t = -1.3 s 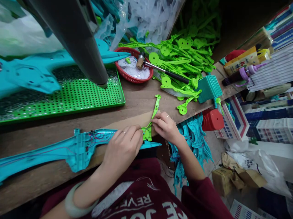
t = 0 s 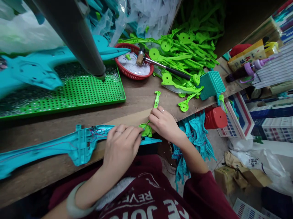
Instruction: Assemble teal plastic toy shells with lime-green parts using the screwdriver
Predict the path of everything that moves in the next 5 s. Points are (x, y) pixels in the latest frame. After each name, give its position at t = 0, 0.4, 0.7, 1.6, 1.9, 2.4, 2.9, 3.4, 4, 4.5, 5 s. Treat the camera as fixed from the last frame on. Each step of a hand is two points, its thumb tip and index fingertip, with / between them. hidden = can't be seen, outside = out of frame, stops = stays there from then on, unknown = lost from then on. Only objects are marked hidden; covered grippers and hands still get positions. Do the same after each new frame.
lime-green inner limb half: (154, 109) (153, 112) (154, 111) (153, 112) (154, 112) (152, 115) (152, 116) (153, 115) (149, 119) stops
left hand: (140, 133)/(143, 133) (140, 129)/(141, 130) (134, 133)/(134, 131) (132, 133)/(131, 137) (132, 137)/(132, 137) (142, 144)/(143, 137) (148, 143)/(147, 133) (149, 142)/(148, 132) (142, 151)/(142, 139) (143, 150)/(141, 138) (146, 138)/(143, 134)
right hand: (148, 122)/(150, 123) (146, 130)/(146, 130) (142, 131)/(147, 131) (140, 131)/(145, 129) (139, 131)/(144, 128) (148, 132)/(144, 132) (163, 115)/(157, 114) (164, 111)/(158, 107) (159, 109)/(157, 110) (154, 109)/(158, 110) (155, 107)/(154, 111)

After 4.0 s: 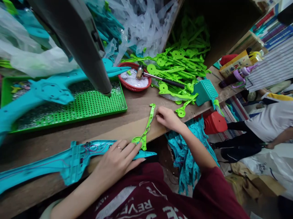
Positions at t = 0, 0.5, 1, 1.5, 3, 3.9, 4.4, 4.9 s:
left hand: (143, 157)/(142, 145) (144, 156)/(142, 144) (146, 144)/(143, 140) (150, 140)/(146, 141) (144, 141)/(147, 139) stops
right hand: (157, 116)/(155, 117) (153, 116)/(156, 117) (153, 115)/(153, 118) (152, 114)/(152, 117) stops

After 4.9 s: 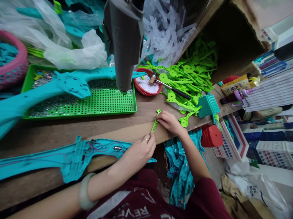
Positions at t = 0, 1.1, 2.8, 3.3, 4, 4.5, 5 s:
translucent plastic blade insert: (176, 106) (176, 106) (176, 106) hidden hidden (183, 97) (168, 115)
left hand: (148, 146)/(151, 143) (148, 146)/(152, 142) (151, 145)/(150, 145) (154, 146)/(150, 146) (154, 161)/(156, 138) (142, 163)/(155, 136) (142, 164)/(152, 140)

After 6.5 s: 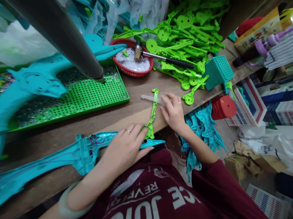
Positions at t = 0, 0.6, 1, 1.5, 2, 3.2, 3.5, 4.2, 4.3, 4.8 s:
lime-green inner limb half: (153, 113) (154, 113) (154, 112) (153, 112) (152, 113) (151, 114) (150, 113) (150, 111) (148, 110) (152, 115)
translucent plastic blade insert: (158, 101) (163, 102) (163, 102) (163, 102) (163, 102) (201, 79) (157, 112) (155, 112) (154, 112) (155, 107)
lime-green limb cover with disc: (194, 91) (194, 91) (194, 91) (194, 91) (194, 91) (194, 91) (194, 91) (194, 91) (194, 91) (200, 97)
right hand: (164, 108)/(160, 102) (157, 130)/(149, 125) (157, 130)/(150, 127) (156, 130)/(150, 126) (158, 126)/(151, 120) (179, 105)/(180, 103) (152, 123)/(156, 116) (151, 119)/(150, 105) (158, 109)/(155, 99) (197, 95)/(193, 90)

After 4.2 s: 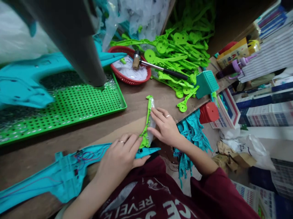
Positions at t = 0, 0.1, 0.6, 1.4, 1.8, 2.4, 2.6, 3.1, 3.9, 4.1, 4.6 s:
lime-green inner limb half: (148, 120) (146, 119) (150, 124) (146, 132) (147, 113) (147, 112) (148, 113) hidden hidden hidden hidden
translucent plastic blade insert: (152, 120) (151, 121) (152, 116) (152, 116) (152, 116) (152, 116) (152, 116) (155, 123) (157, 122) (157, 122) (160, 123)
lime-green limb cover with disc: (187, 99) (187, 99) (192, 105) (170, 122) (147, 115) (149, 115) (149, 116) (150, 122) (151, 120) (152, 122) (156, 122)
teal shell half with wires: (65, 176) (65, 176) (65, 176) (65, 176) (65, 176) (65, 176) (65, 176) (65, 176) (61, 168) (56, 167) (60, 164)
left hand: (149, 153)/(143, 141) (147, 152)/(142, 141) (148, 150)/(144, 137) (159, 159)/(157, 149) (140, 155)/(128, 138) (139, 155)/(130, 143) (139, 154)/(140, 142) (140, 157)/(142, 148) (151, 136)/(148, 131) (147, 141)/(146, 136) (147, 143)/(145, 140)
right hand: (147, 127)/(146, 113) (154, 117)/(150, 107) (190, 104)/(186, 99) (160, 161)/(155, 145) (139, 152)/(136, 137) (140, 151)/(138, 135) (141, 153)/(138, 136) (149, 105)/(148, 106) (157, 95)/(154, 101) (155, 103)/(151, 106) (147, 132)/(150, 129)

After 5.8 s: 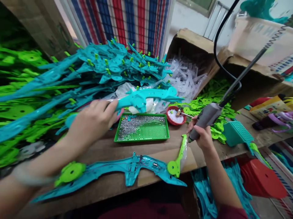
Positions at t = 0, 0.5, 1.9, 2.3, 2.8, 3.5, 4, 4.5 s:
teal outer shell cover: (136, 100) (143, 97) stops
grey electric screwdriver: (204, 121) (212, 135) (181, 97) (170, 106) (171, 106) (201, 116) (195, 117) (182, 104)
left hand: (117, 111)/(118, 102) (145, 110)/(147, 103) (165, 176)/(168, 163) (159, 173)/(164, 161) (159, 172)/(166, 162) (154, 178)/(163, 166) (154, 178)/(163, 167) (156, 176)/(164, 166)
right hand: (192, 125)/(192, 120) (194, 138)/(197, 131) (173, 101)/(168, 96) (154, 107)/(159, 105) (154, 107)/(158, 106) (181, 114)/(184, 112) (177, 118)/(180, 117) (163, 109)/(167, 105)

